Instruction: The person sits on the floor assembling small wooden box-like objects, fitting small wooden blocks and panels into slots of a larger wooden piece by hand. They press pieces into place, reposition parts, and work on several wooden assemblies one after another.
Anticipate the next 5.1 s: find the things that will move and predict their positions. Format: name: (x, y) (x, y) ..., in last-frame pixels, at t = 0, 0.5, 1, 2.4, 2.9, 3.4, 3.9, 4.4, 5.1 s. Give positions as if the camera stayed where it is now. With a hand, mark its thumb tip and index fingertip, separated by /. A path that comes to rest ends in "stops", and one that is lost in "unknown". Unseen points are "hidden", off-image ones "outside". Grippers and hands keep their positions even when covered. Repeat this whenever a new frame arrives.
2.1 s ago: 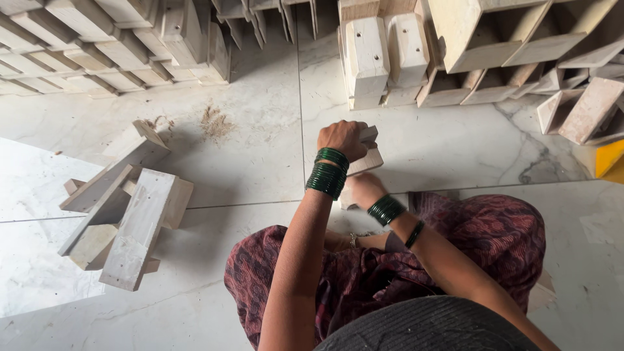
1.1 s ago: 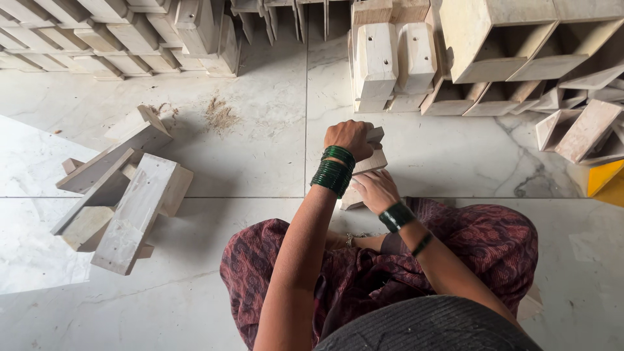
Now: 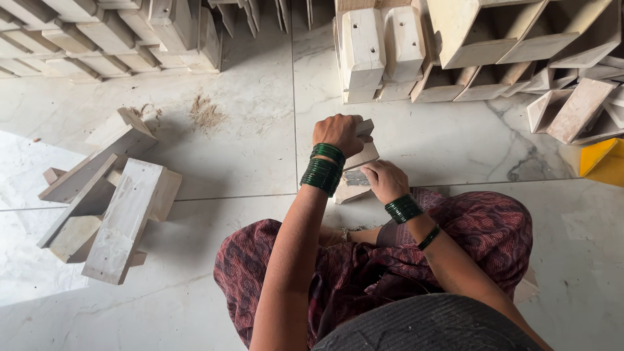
folded piece of sandpaper: (356, 178) (350, 180) (348, 176) hidden hidden (347, 181) (346, 180) (347, 180) (395, 151)
left hand: (368, 140)/(358, 128) (368, 141)/(358, 128) (365, 141)/(359, 128) (369, 139)/(361, 130) (369, 140)/(361, 131) (369, 142)/(361, 132) (369, 143)/(361, 133) (377, 143)/(361, 133) (346, 142)/(362, 123)
right hand: (365, 168)/(367, 166) (352, 184)/(354, 170) (353, 169)/(346, 165) (345, 176)/(344, 174) (342, 178)/(338, 178) (342, 176)/(338, 175) (349, 173)/(343, 170) (355, 172)/(346, 171) (396, 161)/(398, 149)

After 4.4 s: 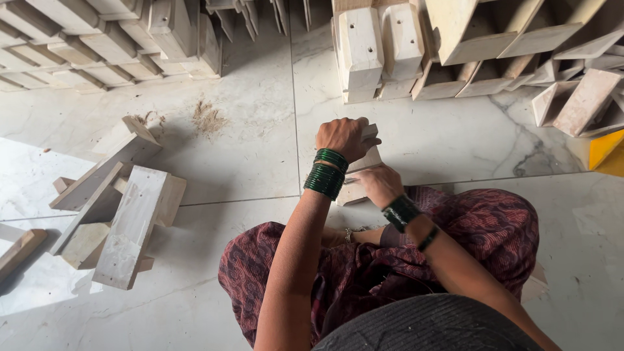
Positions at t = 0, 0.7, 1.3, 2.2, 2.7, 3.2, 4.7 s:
wooden board with two attached blocks: (362, 163) (348, 161) (348, 162) (352, 160) (350, 145) stops
folded piece of sandpaper: (350, 180) (397, 150) (372, 144) (362, 137) (360, 155) (356, 155) (355, 174)
left hand: (379, 143)/(362, 133) (347, 143)/(363, 122) (372, 126)/(361, 133) (358, 113)/(347, 114) (346, 114)/(347, 92) (338, 119)/(344, 93) (334, 116)/(337, 98)
right hand: (358, 172)/(349, 171) (399, 159)/(400, 147) (371, 152)/(367, 148) (362, 150)/(358, 146) (359, 150)/(352, 148) (354, 147)/(347, 143) (353, 175)/(358, 174)

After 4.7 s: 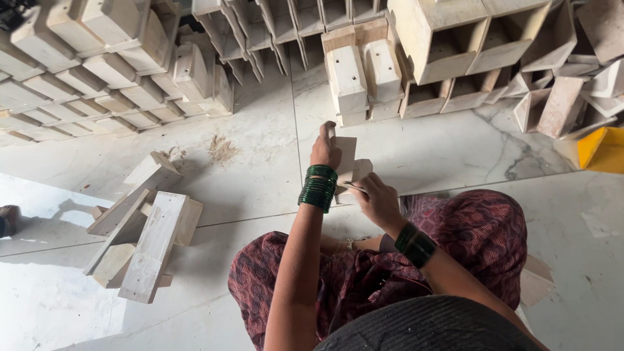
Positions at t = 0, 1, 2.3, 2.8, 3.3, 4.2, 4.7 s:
wooden board with two attached blocks: (345, 166) (347, 164) (332, 164) (319, 170) (316, 190) (365, 167) (360, 176)
folded piece of sandpaper: (353, 187) (346, 186) (347, 149) (392, 165) (374, 183) (366, 190) (362, 193)
left hand: (331, 138)/(333, 122) (335, 139)/(331, 123) (317, 148)/(314, 127) (293, 149)/(288, 133) (281, 175)/(266, 156) (362, 151)/(359, 131) (373, 153)/(366, 140)
right hand: (351, 188)/(355, 186) (355, 188)/(355, 188) (345, 161)/(348, 159) (379, 172)/(385, 157) (373, 176)/(366, 182) (362, 187)/(363, 188) (375, 187)/(365, 185)

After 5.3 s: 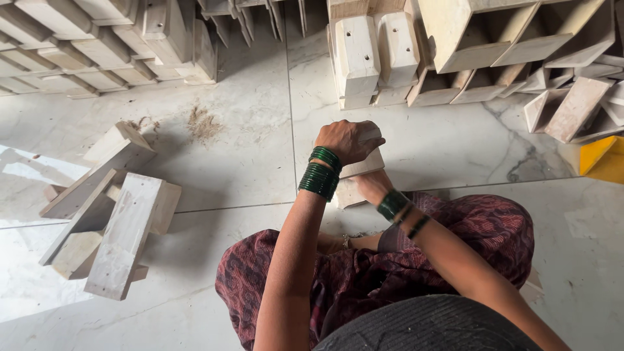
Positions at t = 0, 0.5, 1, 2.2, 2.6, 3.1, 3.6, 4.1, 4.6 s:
folded piece of sandpaper: hidden hidden hidden (357, 184) (352, 185) (346, 188) (338, 189) (336, 192) (336, 194)
left hand: (383, 143)/(372, 134) (384, 139)/(371, 133) (384, 138)/(367, 135) (384, 143)/(364, 140) (384, 144)/(364, 139) (384, 144)/(365, 139) (385, 143)/(362, 141) stops
right hand: (355, 173)/(345, 165) (352, 180)/(345, 175) (373, 179)/(369, 181) (370, 177)/(359, 174) (368, 178)/(354, 176) (360, 180)/(349, 179) (348, 184)/(340, 182) (351, 191)/(338, 187) (348, 192)/(338, 190)

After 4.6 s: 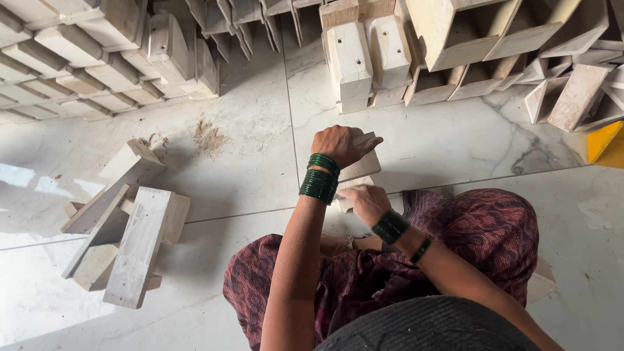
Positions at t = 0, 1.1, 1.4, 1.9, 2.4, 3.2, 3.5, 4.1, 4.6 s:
wooden board with two attached blocks: (357, 171) (353, 174) (340, 180) (333, 188) (334, 189) (353, 162) (347, 163) (345, 163) (342, 159)
folded piece of sandpaper: (340, 197) (380, 179) (380, 180) (380, 184) (391, 172) (411, 152) (407, 152) (365, 170) (363, 165)
left hand: (381, 142)/(358, 145) (371, 143)/(351, 149) (350, 154)/(331, 160) (333, 175)/(315, 172) (323, 175)/(302, 176) (316, 169)/(303, 163) (308, 171)/(280, 154) (307, 175)/(275, 153) (307, 178)/(276, 156)
right hand: (352, 194)/(342, 193) (384, 182)/(379, 177) (391, 188)/(386, 165) (387, 188)/(376, 165) (359, 193)/(354, 181) (395, 152)/(404, 141) (391, 157)/(399, 141) (355, 198)/(361, 164) (359, 200)/(358, 159)

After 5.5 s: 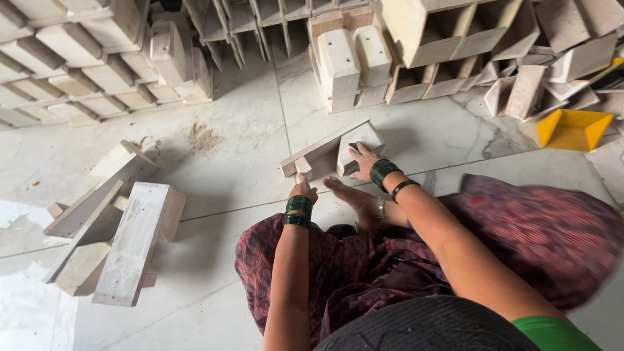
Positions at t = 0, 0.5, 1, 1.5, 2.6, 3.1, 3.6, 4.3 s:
wooden board with two attached blocks: (331, 150) (335, 149) (337, 149) (342, 154) (347, 160) stops
folded piece of sandpaper: (354, 148) (358, 148) (361, 145) (325, 175) (322, 179) stops
left hand: (319, 187)/(295, 165) (318, 179)/(308, 171) (319, 192)/(308, 173) (310, 189)/(288, 162) (314, 198)/(298, 174) stops
right hand: (347, 178)/(347, 143) (351, 171)/(348, 143) (359, 154)/(347, 144) (322, 177)/(323, 170) (319, 175)/(317, 178) (319, 179)/(320, 176) stops

